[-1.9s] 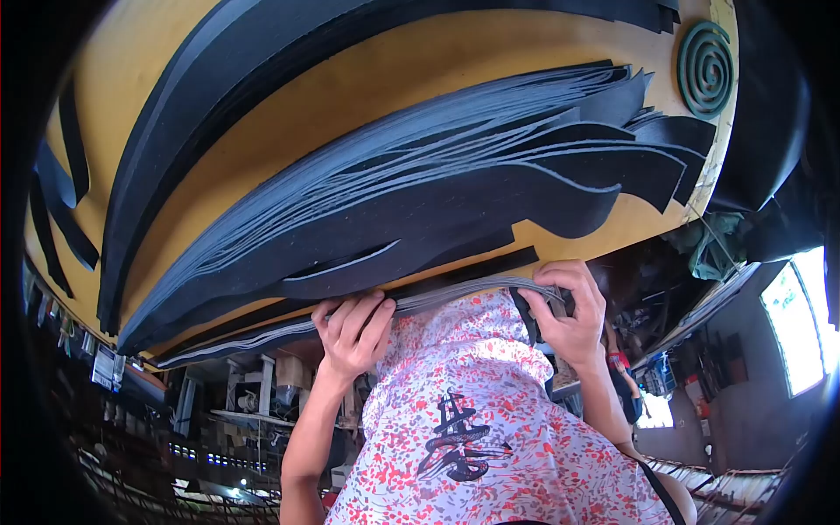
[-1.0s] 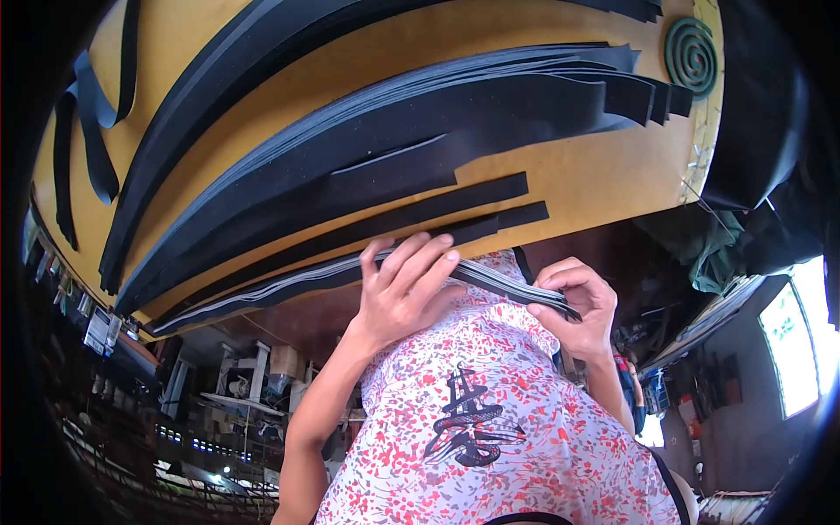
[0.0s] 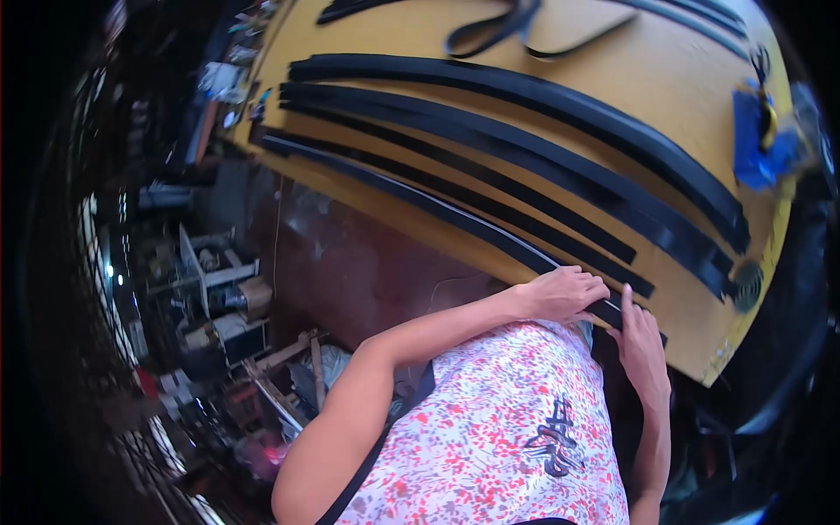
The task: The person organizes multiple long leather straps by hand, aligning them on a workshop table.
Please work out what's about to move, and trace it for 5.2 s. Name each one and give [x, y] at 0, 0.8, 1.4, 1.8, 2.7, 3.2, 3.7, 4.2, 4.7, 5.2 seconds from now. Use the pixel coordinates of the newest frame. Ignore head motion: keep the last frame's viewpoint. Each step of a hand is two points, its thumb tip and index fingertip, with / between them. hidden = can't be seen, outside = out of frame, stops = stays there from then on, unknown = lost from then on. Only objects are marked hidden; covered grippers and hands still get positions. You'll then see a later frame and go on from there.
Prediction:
bundle of black leather straps: [453, 217] [370, 165] [417, 48] [459, 54] [460, 61] [460, 68] [417, 60] [417, 60] [417, 60] hidden
black leather strap marked XL: [466, 197] [466, 197] [466, 197] [466, 197] [466, 197] [466, 197] [466, 197] [451, 197] [457, 189] [509, 89]
left hand: [587, 315]/[599, 294] [275, 151]/[280, 142] [253, 68]/[259, 57] [276, 58]/[284, 50] [281, 66]/[291, 58] [301, 74]/[311, 57] [375, 76]/[379, 61] [316, 149]/[318, 139] [295, 123]/[289, 124] [303, 49]/[299, 51]
right hand: [614, 332]/[630, 287] [667, 308]/[662, 256] [719, 190]/[711, 146] [727, 210]/[718, 174] [723, 215]/[715, 181] [694, 198]/[690, 153] [576, 130]/[578, 106] [544, 239]/[550, 225] [613, 224]/[630, 229] [657, 147]/[683, 153]

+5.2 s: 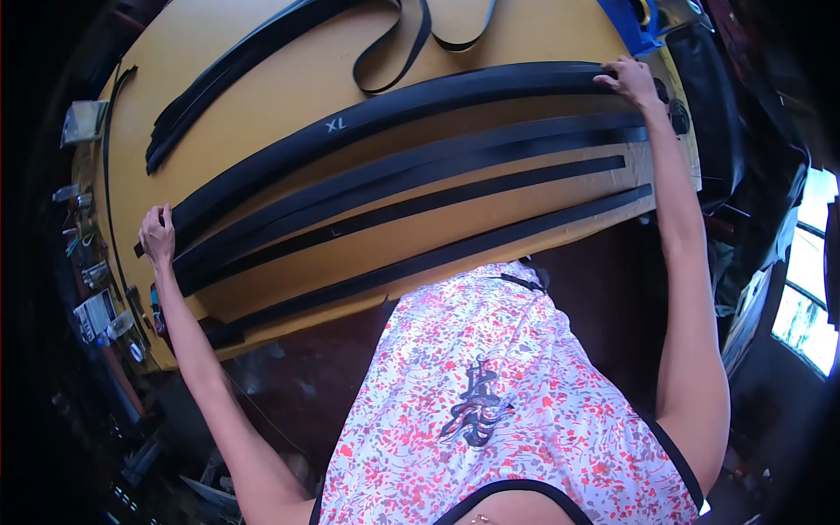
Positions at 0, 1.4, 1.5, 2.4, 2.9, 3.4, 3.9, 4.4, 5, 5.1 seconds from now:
black leather strap marked XL: [391, 104] [369, 92] stops
black leather strap marked L: [400, 210] [403, 220] [408, 228] [273, 310] [352, 281] [365, 278] [342, 287] [330, 288] [265, 325] [254, 330]
left hand: [162, 207]/[159, 215] [318, 267]/[304, 257] [285, 290]/[270, 280] [206, 338]/[205, 329] [208, 336]/[208, 329] [200, 337]/[200, 330] [200, 337]/[197, 330] [201, 340]/[197, 335] stops
right hand: [597, 76]/[611, 69] [606, 188]/[603, 178] [624, 191]/[619, 179] [369, 283]/[349, 259] [418, 279]/[406, 258] [528, 241]/[518, 217] [601, 218]/[582, 187] [610, 198]/[602, 170] [219, 347]/[208, 340] [215, 347]/[206, 340]

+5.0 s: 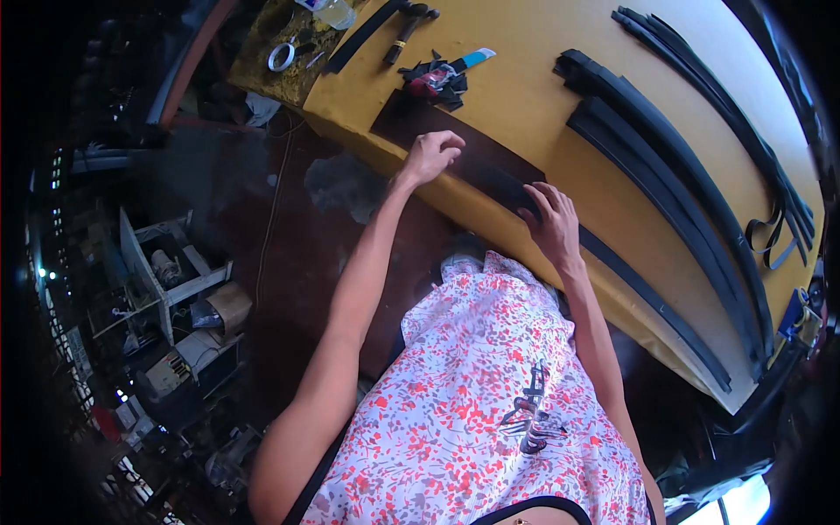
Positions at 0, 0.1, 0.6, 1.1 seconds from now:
black leather strap marked L: [617, 266] [605, 257] [598, 238] [576, 194]
right hand: [527, 210]/[531, 191] [510, 200]/[514, 183] [505, 193]/[505, 177] [492, 187]/[493, 169]

